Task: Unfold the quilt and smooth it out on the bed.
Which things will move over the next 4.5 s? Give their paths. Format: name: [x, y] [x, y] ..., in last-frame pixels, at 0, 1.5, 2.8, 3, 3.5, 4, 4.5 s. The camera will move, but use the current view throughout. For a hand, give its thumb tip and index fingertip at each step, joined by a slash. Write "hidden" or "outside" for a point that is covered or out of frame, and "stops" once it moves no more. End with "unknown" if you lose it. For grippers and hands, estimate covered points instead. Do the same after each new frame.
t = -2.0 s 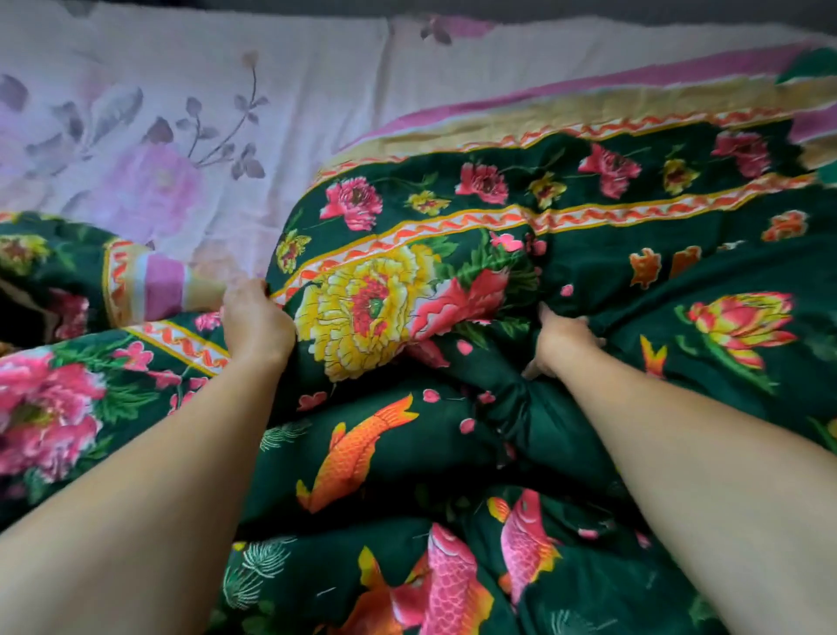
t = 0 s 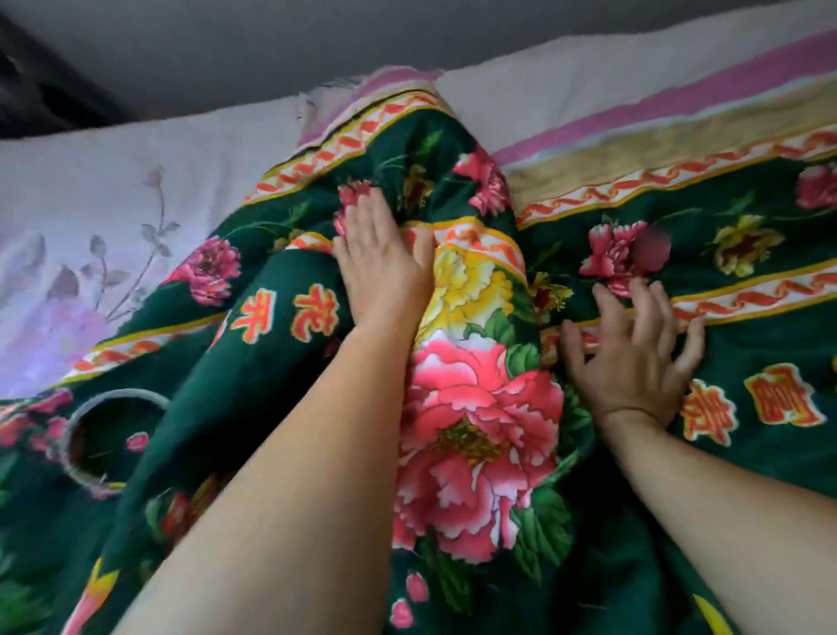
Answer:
green floral and fish patterned quilt: [458, 406] [454, 348] [544, 288] [533, 259] [600, 254] [563, 282] [505, 282]
left hand: [419, 233]/[370, 193] [365, 183]/[341, 161] [431, 242]/[378, 221] [425, 238]/[381, 220] [433, 233]/[380, 220] [420, 250]/[373, 229] [436, 240]/[385, 222]
right hand: [573, 318]/[607, 286] [577, 321]/[608, 288] outside outside [818, 156]/outside outside [510, 138]/[552, 104]

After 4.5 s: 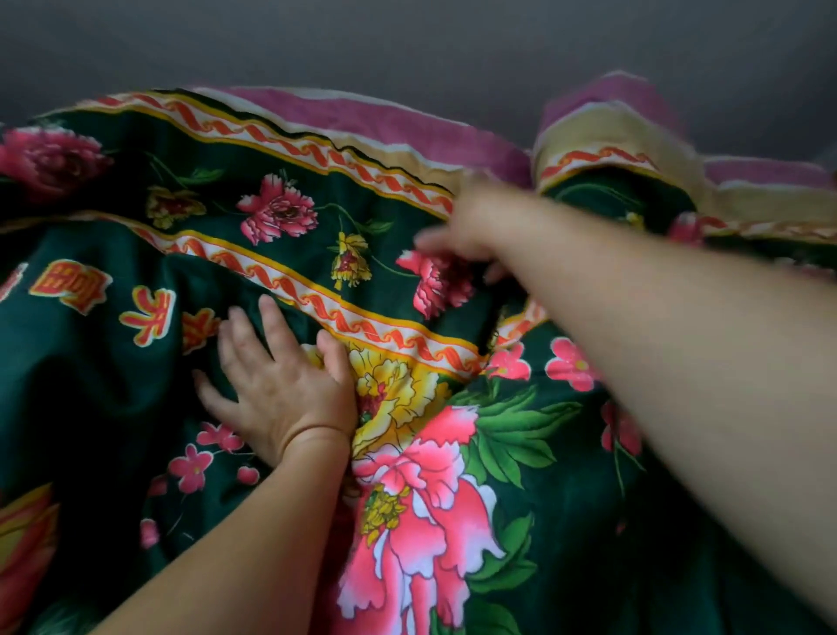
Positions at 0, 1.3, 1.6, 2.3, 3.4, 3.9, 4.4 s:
green floral and fish patterned quilt: [405, 380] [524, 465] [524, 465] [524, 465] hidden hidden hidden
right hand: [418, 230]/[463, 201] outside/[635, 589] [576, 615]/[593, 546] [557, 587]/[571, 507] unknown

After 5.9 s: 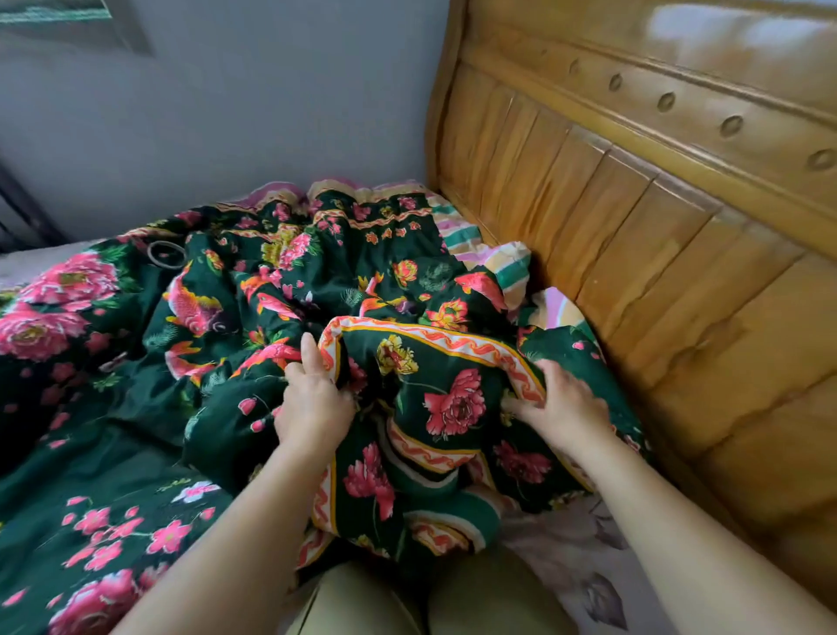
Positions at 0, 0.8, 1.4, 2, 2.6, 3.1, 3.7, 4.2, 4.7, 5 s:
green floral and fish patterned quilt: [262, 360] [281, 368] [281, 374] [309, 356] [283, 350] [277, 344] [295, 368] [329, 343] [355, 352] [363, 354]
left hand: [345, 384]/[305, 333] [418, 412]/[406, 401] [460, 391]/[440, 381] [453, 403]/[429, 332] [354, 413]/[308, 324] [416, 307]/[389, 286] [424, 450]/[363, 388] [433, 391]/[402, 377] [420, 409]/[399, 414] [411, 407]/[390, 405]
right hand: [500, 399]/[533, 359] [516, 462]/[508, 399] [580, 413]/[592, 391] [510, 412]/[517, 346] [513, 368]/[506, 352] [653, 307]/[675, 299] [488, 426]/[474, 364] [478, 411]/[473, 362] [473, 392]/[470, 375] [473, 386]/[469, 374]

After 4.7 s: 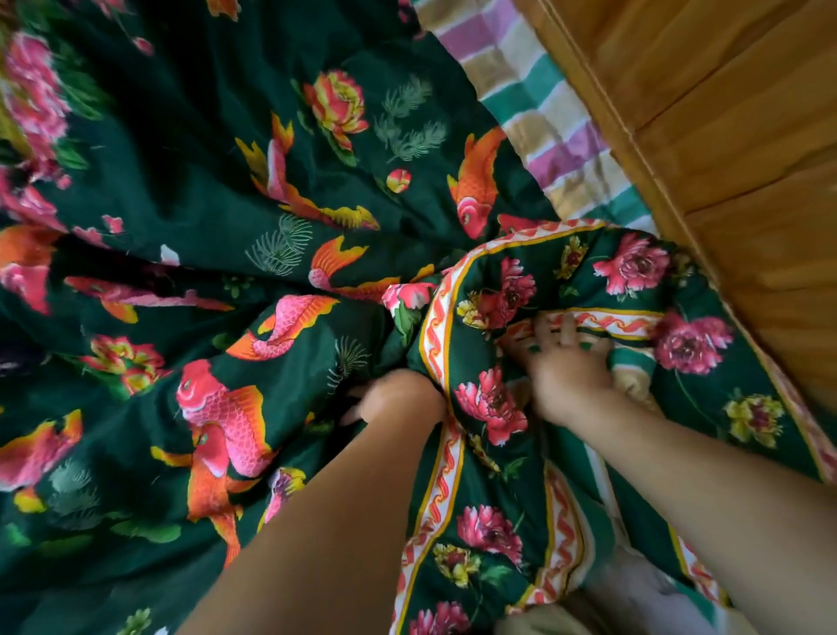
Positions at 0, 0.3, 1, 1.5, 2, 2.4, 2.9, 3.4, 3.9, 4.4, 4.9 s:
green floral and fish patterned quilt: [301, 327] [316, 323] [249, 482] outside hidden outside outside hidden hidden hidden hidden
left hand: [440, 414]/[404, 402] [423, 405]/[385, 389] [632, 547]/[486, 437] outside outside outside outside outside unknown
right hand: [520, 378]/[504, 333] [520, 372]/[503, 333] [568, 469]/[550, 436] outside outside outside outside outside unknown

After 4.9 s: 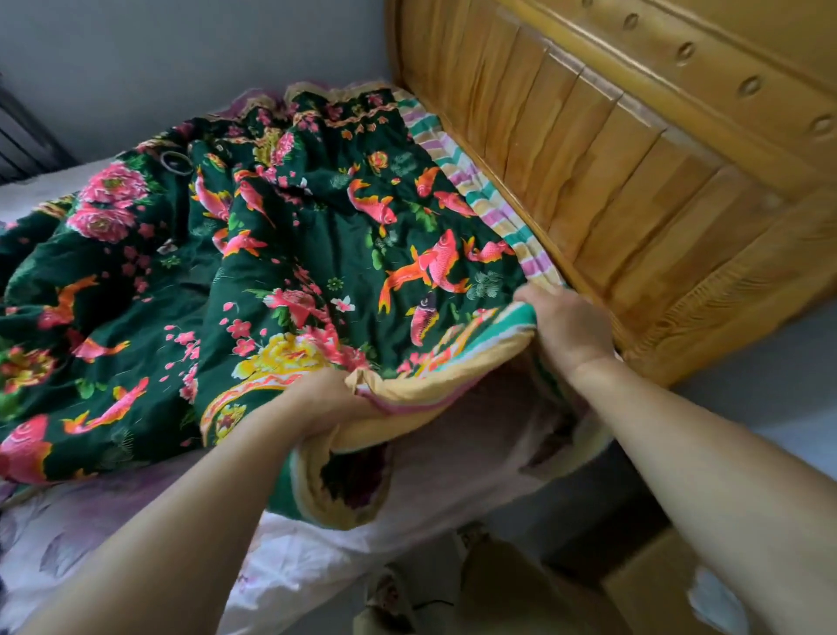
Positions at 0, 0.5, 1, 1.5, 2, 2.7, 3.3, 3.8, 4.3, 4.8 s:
green floral and fish patterned quilt: [281, 275] [346, 275] [364, 272] [386, 290] [359, 302] [340, 290] [340, 290] [243, 347] [295, 303] [286, 300]
left hand: [393, 409]/[369, 399] [516, 362]/[515, 343] [533, 424]/[534, 404] [543, 487]/[545, 473] [505, 405]/[501, 392] [234, 440]/[241, 425] [137, 510]/[155, 495] [171, 498]/[184, 490] [272, 402]/[281, 399] [272, 399]/[280, 397]
right hand: [534, 305]/[522, 303] [529, 380]/[525, 343] [605, 325]/[590, 322] [660, 422]/[652, 430] [632, 443]/[608, 429] [317, 423]/[307, 423] [194, 491]/[189, 492] [255, 459]/[260, 462] [486, 332]/[491, 331] [295, 395]/[296, 369]

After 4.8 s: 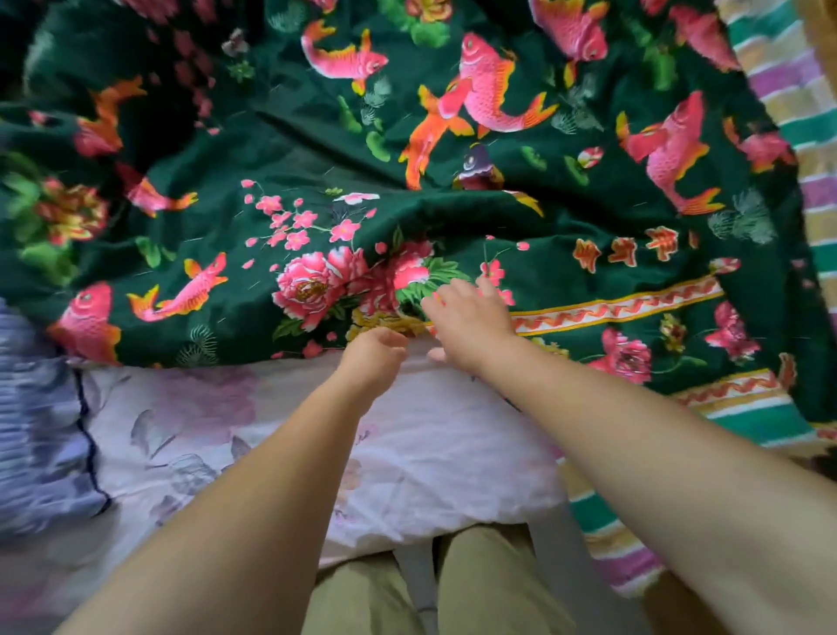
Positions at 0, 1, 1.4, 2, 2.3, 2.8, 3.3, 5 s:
green floral and fish patterned quilt: [432, 190] [78, 249] outside outside outside outside outside outside
left hand: [401, 347]/[406, 340] outside/[76, 280] outside outside outside outside outside outside
right hand: [429, 343]/[430, 302] [140, 413]/[161, 342] [104, 523]/[117, 430] outside outside outside outside outside

